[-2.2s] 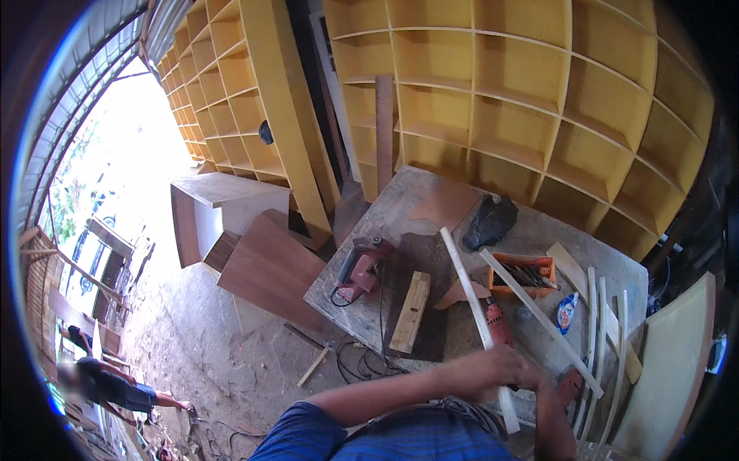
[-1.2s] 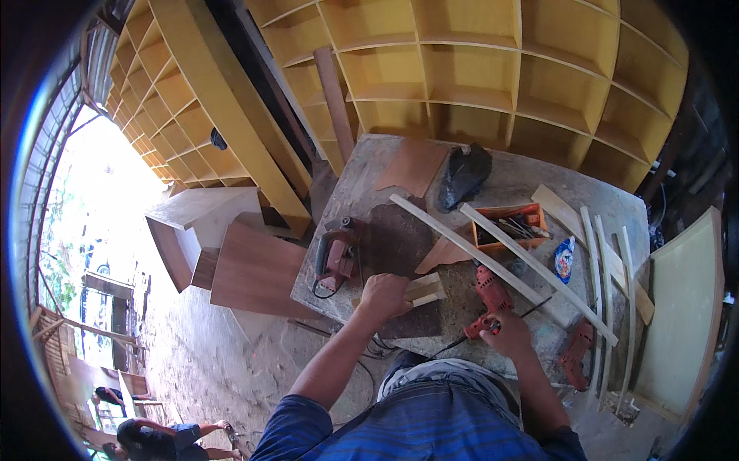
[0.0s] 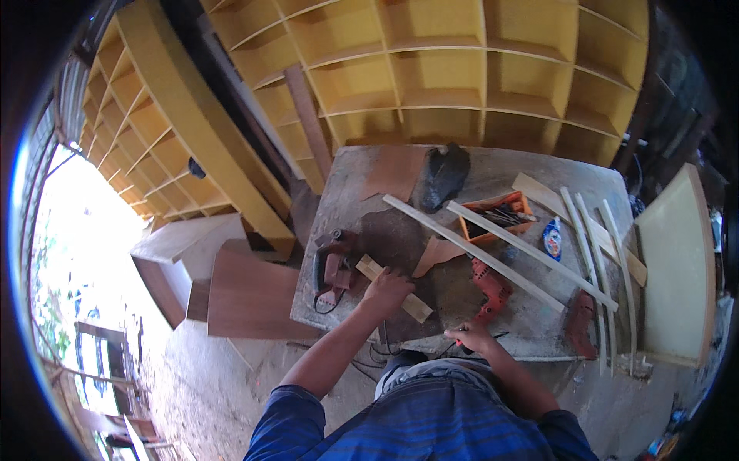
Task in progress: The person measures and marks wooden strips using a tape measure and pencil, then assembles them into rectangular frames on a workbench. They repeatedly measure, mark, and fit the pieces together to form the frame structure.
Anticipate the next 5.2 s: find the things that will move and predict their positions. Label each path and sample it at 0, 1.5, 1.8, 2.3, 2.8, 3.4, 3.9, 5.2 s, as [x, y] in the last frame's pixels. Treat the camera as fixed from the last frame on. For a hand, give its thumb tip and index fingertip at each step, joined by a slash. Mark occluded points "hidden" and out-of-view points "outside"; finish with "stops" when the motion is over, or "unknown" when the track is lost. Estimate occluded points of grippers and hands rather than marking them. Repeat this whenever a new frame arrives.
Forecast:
small rectangular wooden frame: [394, 288] [436, 317] [347, 327] [276, 327] [411, 300] stops
red tape measure: [461, 340] [473, 378] [470, 376] [465, 374] [460, 371] [461, 369] [432, 364] [350, 269]
green pencil: hidden hidden hidden hidden hidden [474, 354] hidden [511, 376]
left hand: [400, 296]/[407, 292] [453, 336]/[466, 329] [348, 335]/[361, 323] [269, 345]/[274, 324] [408, 313]/[423, 306] [410, 322]/[439, 295] [424, 373]/[443, 331] [362, 278]/[355, 267]
right hand: [446, 334]/[455, 339] [476, 360]/[474, 355] [435, 351]/[439, 343] [385, 361]/[391, 355] [454, 366]/[458, 365] [458, 352]/[462, 345] [449, 352]/[440, 345] [495, 364]/[504, 367]

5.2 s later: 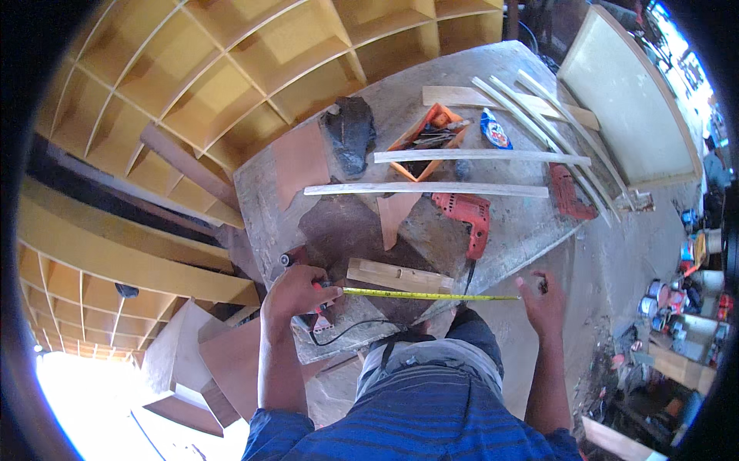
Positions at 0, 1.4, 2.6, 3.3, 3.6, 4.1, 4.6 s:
green pencil: [540, 284] [495, 296] stops
left hand: [338, 292]/[323, 286] [344, 280]/[324, 277] stops
right hand: [519, 283]/[528, 280] [483, 299]/[482, 298] stops

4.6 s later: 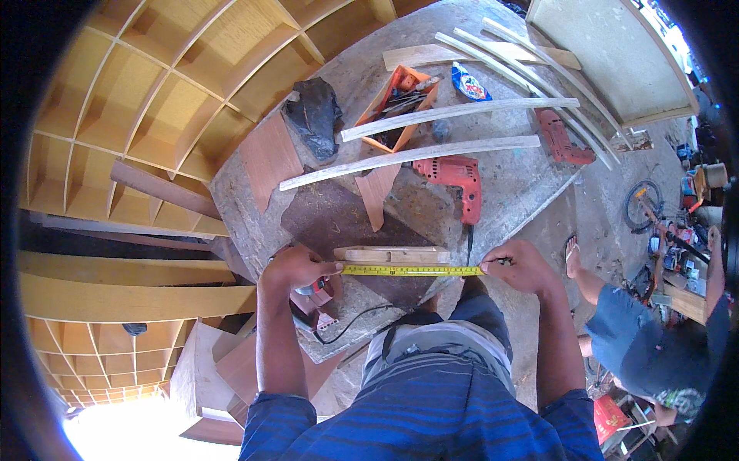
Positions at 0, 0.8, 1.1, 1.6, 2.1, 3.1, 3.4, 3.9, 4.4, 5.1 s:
green pencil: [500, 260] [496, 253] [506, 245] [478, 261] [456, 265] stops
right hand: [487, 268]/[486, 264] [480, 260]/[481, 246] [490, 235]/[481, 245] [462, 258]/[461, 260] [451, 271]/[448, 261] stops

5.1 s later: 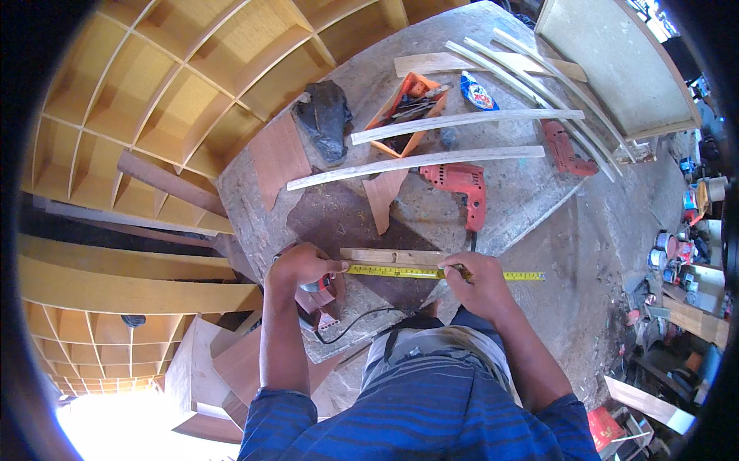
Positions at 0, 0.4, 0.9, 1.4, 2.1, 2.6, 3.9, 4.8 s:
long pale wooden strip: [415, 160] [415, 160] [415, 160] [415, 160] [415, 160] [415, 160] [420, 165] [511, 173]
small rectangular wooden frame: [395, 257] [395, 257] [397, 258] [399, 262] [397, 263] [395, 264] [397, 286] [398, 289]
red tape measure: [323, 280] [324, 279] [324, 279] [322, 279] [342, 321] [308, 226] [316, 222] [316, 222]
green pencil: [460, 269] [459, 267] [463, 265] [462, 239] [463, 261] [461, 259] [441, 139] hidden
left hand: [342, 266]/[326, 273] [342, 265]/[326, 274] [345, 268]/[328, 273] [346, 267]/[327, 271] [370, 322]/[344, 322] [324, 224]/[315, 226] [392, 291]/[397, 286] [395, 296]/[398, 289]
right hand: [451, 272]/[446, 266] [451, 271]/[446, 265] [452, 267]/[449, 257] [459, 270]/[455, 247] [452, 269]/[449, 254] [451, 268]/[449, 252] [443, 162]/[434, 143] [552, 143]/[544, 122]

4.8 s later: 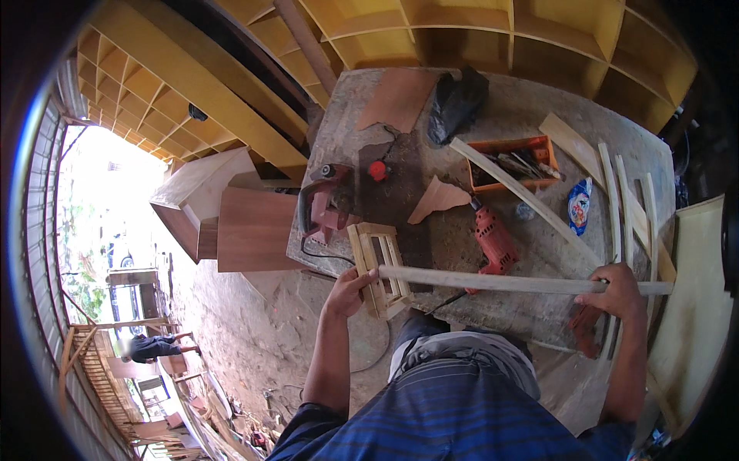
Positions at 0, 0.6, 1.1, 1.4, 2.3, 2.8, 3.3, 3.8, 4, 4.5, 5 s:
long pale wooden strip: [533, 285] [535, 247] [528, 244] [531, 243] [530, 240] [530, 245] [530, 244] [535, 272] stops
left hand: [372, 271]/[380, 269] [379, 273]/[385, 269] [386, 281]/[389, 270] [389, 281]/[391, 269] [387, 279]/[389, 269] [387, 280]/[388, 270] [386, 280]/[389, 270] [383, 283]/[387, 273] [388, 302]/[389, 278] [393, 316]/[392, 283] [394, 315]/[393, 286]
right hand: [583, 302]/[597, 282] [575, 255]/[588, 233] [556, 254]/[573, 231] [558, 253]/[576, 232] [556, 240]/[573, 226] [558, 254]/[570, 233] [557, 256]/[569, 235] [562, 284]/[574, 261] [564, 288]/[576, 265] stops

